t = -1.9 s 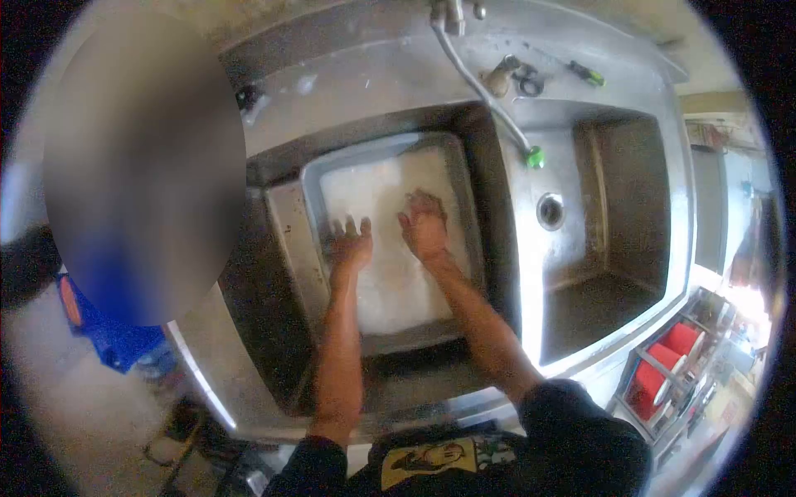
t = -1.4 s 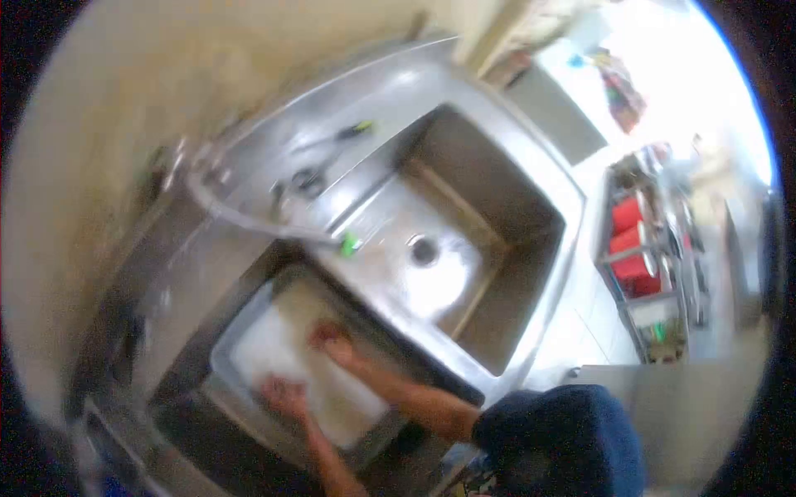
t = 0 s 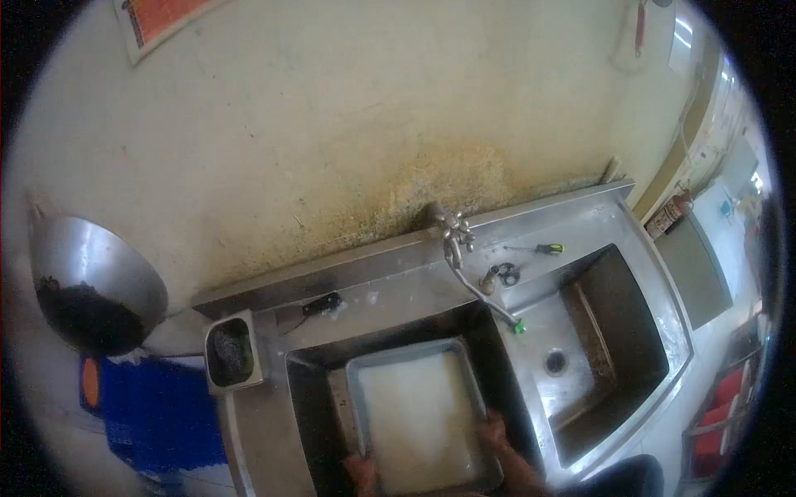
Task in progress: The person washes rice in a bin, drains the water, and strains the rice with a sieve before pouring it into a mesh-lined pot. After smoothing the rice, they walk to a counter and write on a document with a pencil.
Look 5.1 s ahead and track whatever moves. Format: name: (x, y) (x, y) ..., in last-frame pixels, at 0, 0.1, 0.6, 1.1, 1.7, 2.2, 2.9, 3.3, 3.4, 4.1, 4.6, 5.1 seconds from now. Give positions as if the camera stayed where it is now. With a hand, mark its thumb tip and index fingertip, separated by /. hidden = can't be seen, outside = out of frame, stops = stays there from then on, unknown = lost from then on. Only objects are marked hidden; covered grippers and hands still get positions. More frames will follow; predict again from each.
gray plastic bin of rice: (420, 422) (415, 423) (480, 442) (589, 428) (555, 428) (596, 442) (613, 368) (650, 410) (636, 424) (570, 445) (556, 430) (572, 480)
metal sieve with red handle: hidden hidden hidden hidden hidden hidden hidden hidden hidden (400, 447) (412, 405) (408, 413)
left hand: (369, 443)/(364, 459) (364, 452)/(360, 465) (389, 476)/(375, 496) (463, 462)/(438, 479) unknown
right hand: (477, 414)/(478, 414) (484, 419)/(482, 413) (552, 425)/(553, 415) (624, 405)/(623, 397) (598, 383)/(598, 376) (605, 388)/(607, 383) (599, 389)/(594, 384) (623, 398)/(620, 392) (618, 397)/(615, 391) (619, 403)/(616, 392) (615, 400)/(615, 393) (628, 425)/(623, 419)

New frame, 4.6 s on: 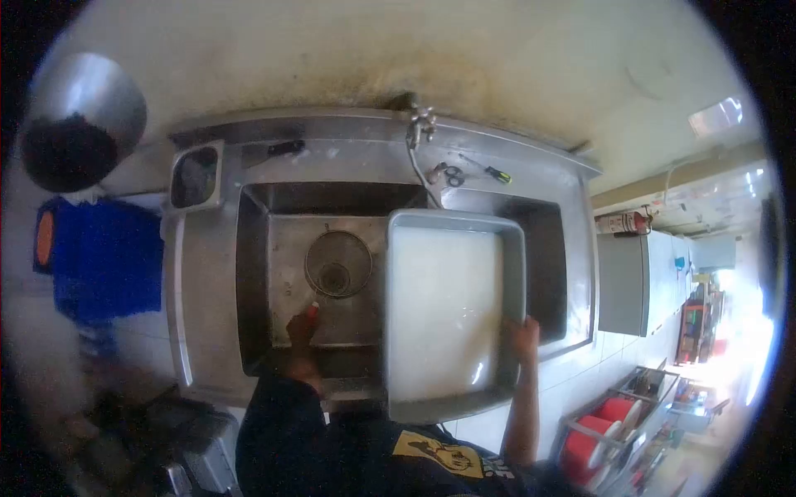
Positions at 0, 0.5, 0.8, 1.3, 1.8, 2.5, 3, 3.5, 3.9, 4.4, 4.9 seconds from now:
gray plastic bin of rice: (451, 313) (449, 325) (449, 345) (438, 386) (430, 402) (427, 416) (424, 418) (421, 416) (418, 426) stops
left hand: (319, 317)/(308, 316) (379, 348)/(367, 339) (394, 372)/(372, 362) (376, 403)/(363, 400) (369, 418)/(353, 407) (363, 417)/(348, 405) (357, 416)/(344, 406) (352, 412)/(336, 396) (351, 422)/(341, 414) (349, 410)/(337, 405) (346, 413)/(335, 406)
right hand: (508, 320)/(510, 315) (513, 346)/(510, 338) (513, 355)/(508, 352) (504, 395)/(501, 386) (504, 407)/(501, 396) (498, 430)/(500, 418) (497, 430)/(501, 425) stops

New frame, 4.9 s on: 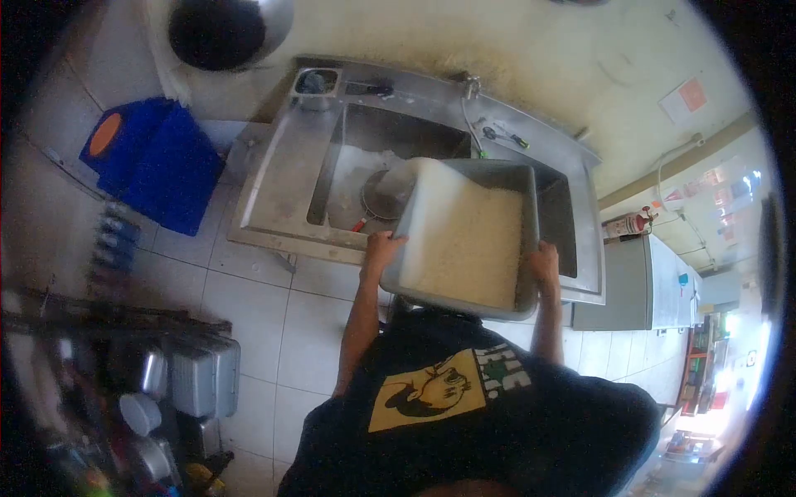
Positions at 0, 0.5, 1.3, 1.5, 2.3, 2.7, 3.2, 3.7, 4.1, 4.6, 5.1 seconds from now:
right hand: (531, 249)/(535, 248) (530, 245)/(534, 244) (527, 241)/(529, 240) (527, 240)/(529, 239) (526, 236)/(527, 233) (523, 233)/(525, 232) (523, 232)/(524, 229) stops

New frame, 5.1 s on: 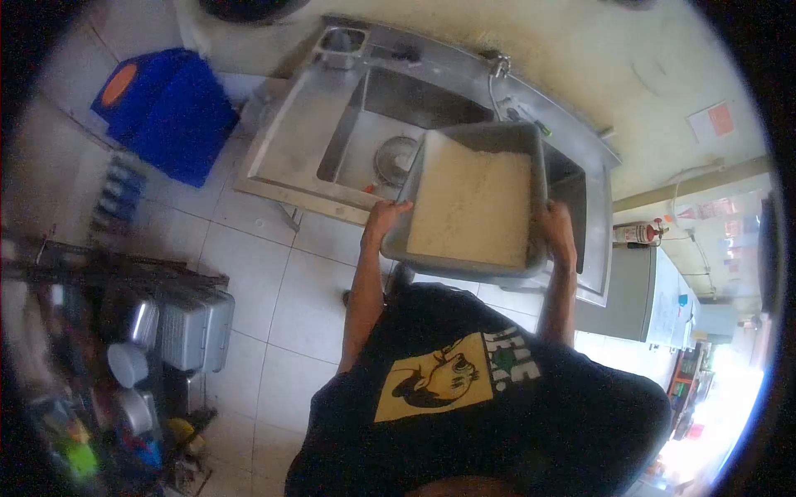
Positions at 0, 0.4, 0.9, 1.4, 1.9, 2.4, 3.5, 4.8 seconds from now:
gray plastic bin of rice: (473, 203) (470, 199) (472, 194) (473, 186) (471, 186) (471, 186) (469, 178) (467, 170)
left hand: (411, 202)/(399, 208) (409, 201)/(399, 206) (413, 197)/(401, 204) (414, 194)/(401, 199) (415, 194)/(404, 199) (413, 196)/(399, 199) (411, 191)/(403, 199) (415, 184)/(405, 189)
right hand: (538, 209)/(538, 206) (536, 205)/(535, 202) (538, 196)/(540, 198) (539, 187)/(541, 190) (537, 185)/(537, 186) (536, 182)/(536, 184) (529, 177)/(533, 177) (526, 168)/(531, 171)

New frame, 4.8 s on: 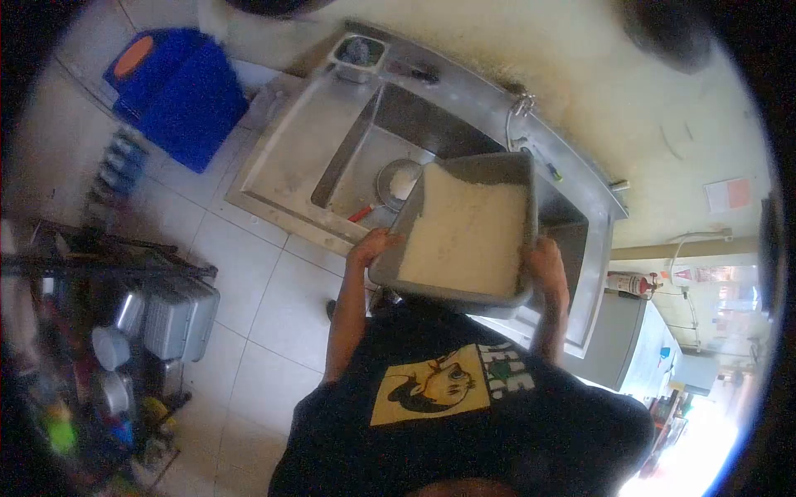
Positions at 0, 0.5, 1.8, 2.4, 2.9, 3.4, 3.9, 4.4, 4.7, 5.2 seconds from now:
right hand: (525, 245)/(530, 245) (524, 245)/(528, 243) (523, 232)/(529, 234) (523, 229)/(529, 233) (522, 230)/(529, 229) (522, 231)/(528, 231) (522, 230)/(529, 232) (522, 230)/(529, 231) stops

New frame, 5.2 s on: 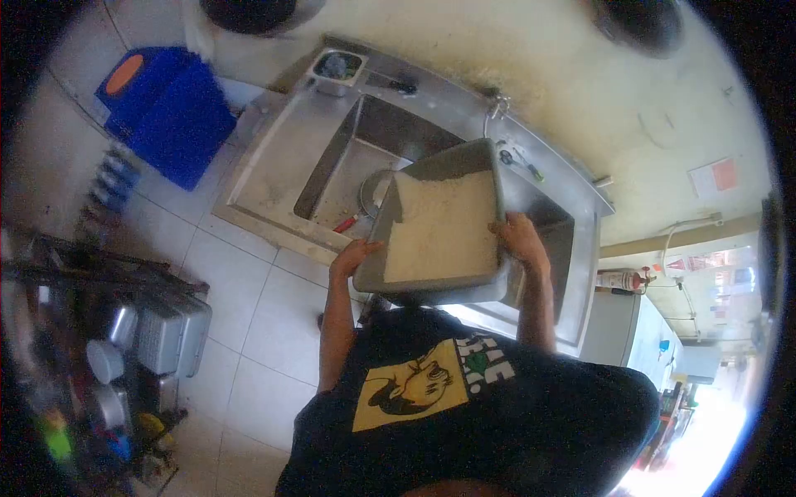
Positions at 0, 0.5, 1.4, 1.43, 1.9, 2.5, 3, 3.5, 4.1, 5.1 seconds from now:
gray plastic bin of rice: (442, 224) (442, 223) (451, 229) (453, 232) (469, 257) (471, 267) stops
metal sieve with red handle: (378, 194) (378, 194) (378, 194) (378, 194) (378, 194) (396, 194) (399, 161) (403, 140) (393, 147) (416, 115)
left hand: (382, 240)/(380, 242) (382, 240)/(380, 243) (389, 248)/(387, 246) (391, 246)/(387, 246) (400, 223)/(391, 234) (365, 229)/(356, 228) (387, 185)/(378, 186) (388, 167)/(373, 174) (373, 174)/(363, 184) (390, 153)/(375, 164)
right hand: (493, 223)/(502, 222) (492, 221)/(501, 224) (510, 237)/(515, 233) (513, 241)/(517, 236) (516, 310)/(519, 300) (503, 332)/(508, 332) (503, 328)/(506, 330) stops

